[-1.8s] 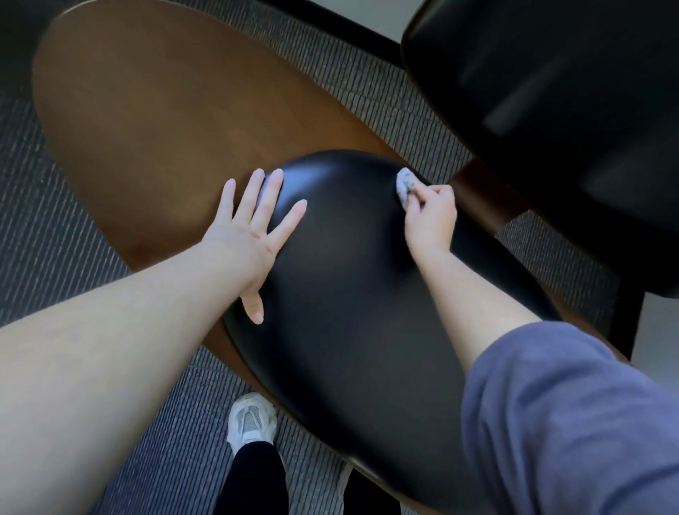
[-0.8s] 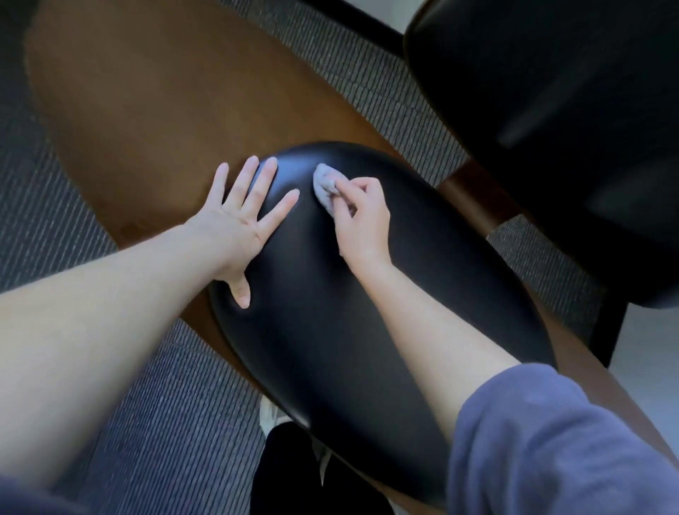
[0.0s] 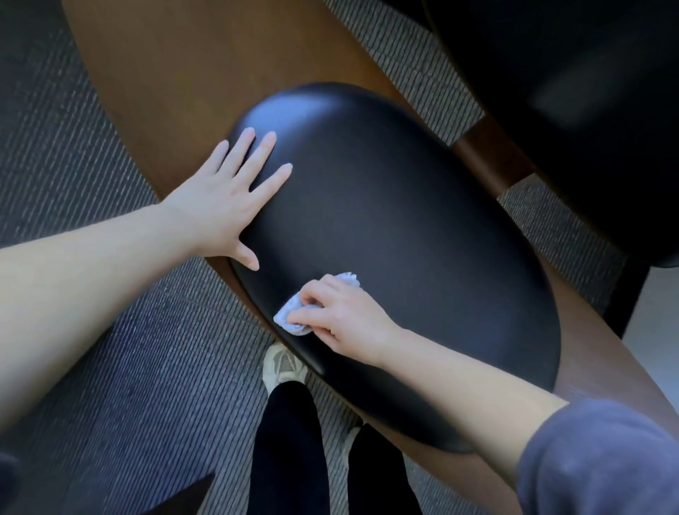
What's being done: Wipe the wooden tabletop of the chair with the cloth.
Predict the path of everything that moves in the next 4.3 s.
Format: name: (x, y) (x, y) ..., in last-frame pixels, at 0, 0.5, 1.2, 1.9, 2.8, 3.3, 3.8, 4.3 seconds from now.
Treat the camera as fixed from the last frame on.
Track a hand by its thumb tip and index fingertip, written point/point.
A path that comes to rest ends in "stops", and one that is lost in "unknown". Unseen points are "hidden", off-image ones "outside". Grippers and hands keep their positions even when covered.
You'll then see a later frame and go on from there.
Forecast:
small light gray cloth: (308, 307) (284, 292) (367, 207) (459, 149) (315, 294) (327, 347) (362, 369) (390, 221)
left hand: (264, 267)/(286, 156) (235, 258)/(273, 162) (282, 282)/(316, 161) (274, 281)/(312, 160) (281, 276)/(314, 179) (288, 302)/(317, 221) (309, 330)/(347, 239) (304, 303)/(344, 189)
right hand: (316, 313)/(300, 322) (293, 307)/(278, 314) (383, 216)/(367, 206) (459, 146)/(455, 148) (327, 301)/(309, 295) (331, 366)/(313, 370) (374, 376)/(357, 389) (400, 231)/(389, 220)

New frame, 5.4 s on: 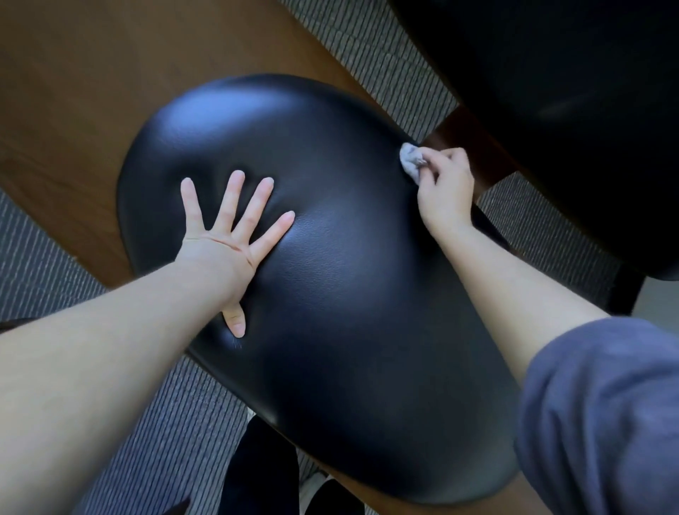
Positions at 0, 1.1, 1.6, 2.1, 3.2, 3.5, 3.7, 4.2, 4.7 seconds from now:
small light gray cloth: (412, 160) (455, 181) (431, 219) (380, 287) (313, 391) (292, 401) (308, 422) (336, 439) (376, 328)
left hand: (241, 341)/(278, 203) (247, 343)/(282, 204) (248, 341)/(282, 205) (245, 347)/(286, 209) (263, 369)/(301, 252) (264, 365)/(301, 257) (267, 366)/(291, 260) (271, 372)/(285, 267) (294, 384)/(323, 258)
right hand: (426, 169)/(413, 157) (469, 191)/(461, 179) (439, 233)/(428, 218) (390, 296)/(373, 284) (320, 407)/(302, 396) (299, 418)/(283, 419) (312, 442)/(301, 444) (336, 457)/(325, 456) (378, 337)/(366, 325)

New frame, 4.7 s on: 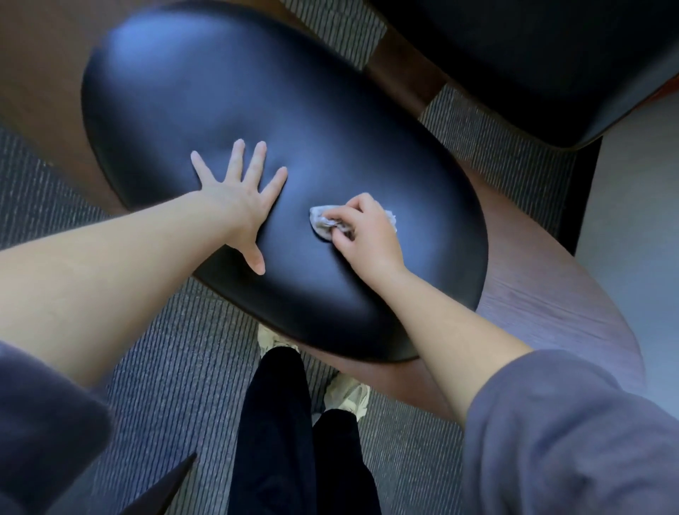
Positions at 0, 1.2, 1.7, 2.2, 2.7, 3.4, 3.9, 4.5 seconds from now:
small light gray cloth: (333, 221) (414, 113) (410, 147) (408, 174) (374, 229) (345, 286) (332, 330) (369, 341)
left hand: (265, 273)/(278, 163) (314, 233)/(320, 124) (315, 235)/(321, 126) (313, 236)/(323, 127) (294, 283)/(307, 177) (279, 285)/(290, 186) stops
right hand: (336, 229)/(324, 220) (425, 114)/(419, 106) (424, 152)/(407, 144) (421, 184)/(409, 175) (381, 241)/(368, 234) (353, 295)/(336, 290) (332, 347)/(322, 354) (362, 357)/(360, 362)

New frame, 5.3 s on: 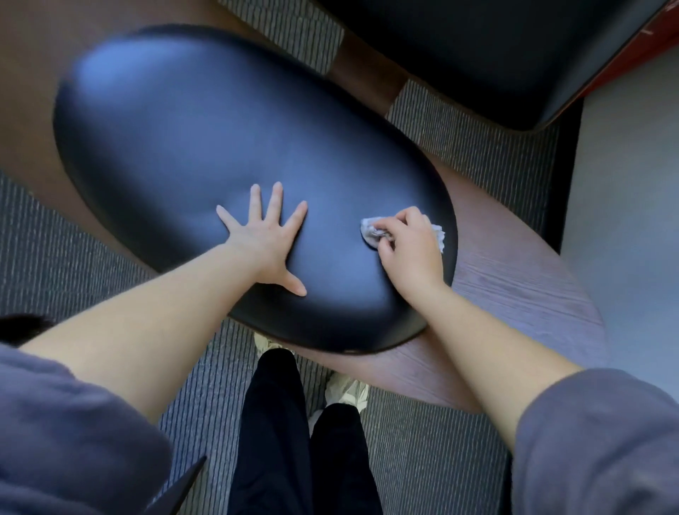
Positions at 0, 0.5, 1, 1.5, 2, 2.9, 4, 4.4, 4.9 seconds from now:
small light gray cloth: (382, 231) (403, 152) (402, 127) (437, 176) (441, 229) (436, 207) (395, 312) (306, 323) (377, 338)
left hand: (306, 296)/(300, 201) (343, 274)/(333, 175) (346, 270)/(332, 174) (344, 271)/(332, 173) (344, 270)/(328, 184) (343, 268)/(327, 180) (280, 313)/(291, 256) (227, 304)/(255, 258) (241, 313)/(262, 262)
right hand: (389, 238)/(376, 231) (416, 155)/(403, 149) (412, 131)/(404, 128) (451, 187)/(435, 186) (454, 239)/(435, 231) (422, 221)/(405, 207) (377, 345)/(366, 313) (302, 355)/(282, 335) (391, 371)/(357, 351)

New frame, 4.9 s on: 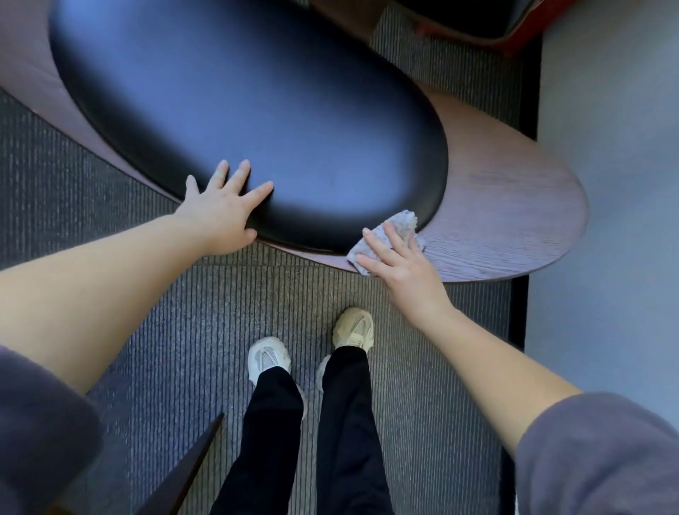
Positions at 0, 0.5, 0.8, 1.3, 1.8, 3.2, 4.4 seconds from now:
small light gray cloth: (384, 241) (474, 151) (478, 97) (418, 83) (401, 72) (460, 153) (410, 250)
left hand: (254, 226)/(269, 176) (332, 209)/(343, 166) (376, 155)/(376, 116) (394, 121)/(359, 85) (392, 127)/(359, 81) (375, 177)/(348, 137) (311, 220)/(304, 170)
right hand: (400, 270)/(367, 256) (483, 175)/(457, 155) (482, 111)/(458, 103) (431, 83)/(413, 81) (412, 79)/(396, 72) (472, 144)/(467, 148) (409, 253)/(408, 248)

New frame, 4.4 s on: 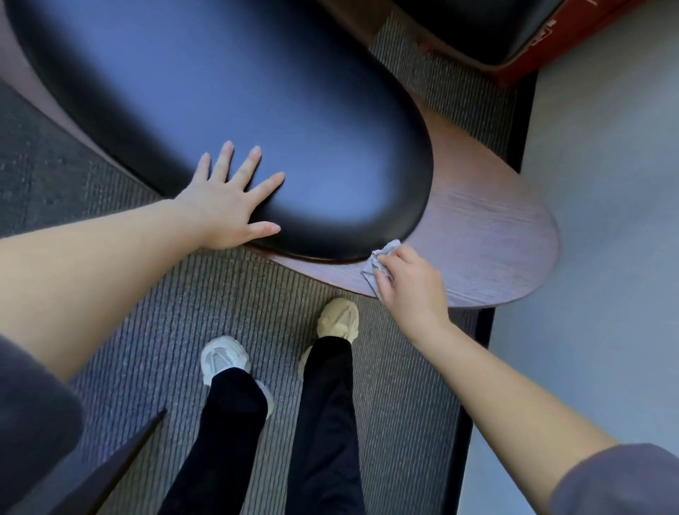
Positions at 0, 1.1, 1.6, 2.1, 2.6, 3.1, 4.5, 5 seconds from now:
small light gray cloth: (380, 267) (208, 263) (351, 274) (420, 238) (440, 175) (429, 121) (434, 206) (407, 255)
left hand: (280, 222)/(280, 168) (214, 197)/(223, 148) (274, 219)/(272, 172) (358, 224)/(341, 175) (399, 212)/(371, 149) (403, 214)/(364, 135) (375, 217)/(333, 160) (328, 230)/(303, 175)
right hand: (379, 270)/(378, 264) (209, 251)/(206, 244) (355, 284)/(352, 281) (425, 244)/(417, 241) (449, 171)/(435, 169) (440, 118)/(423, 121) (434, 219)/(429, 213) (407, 272)/(408, 265)

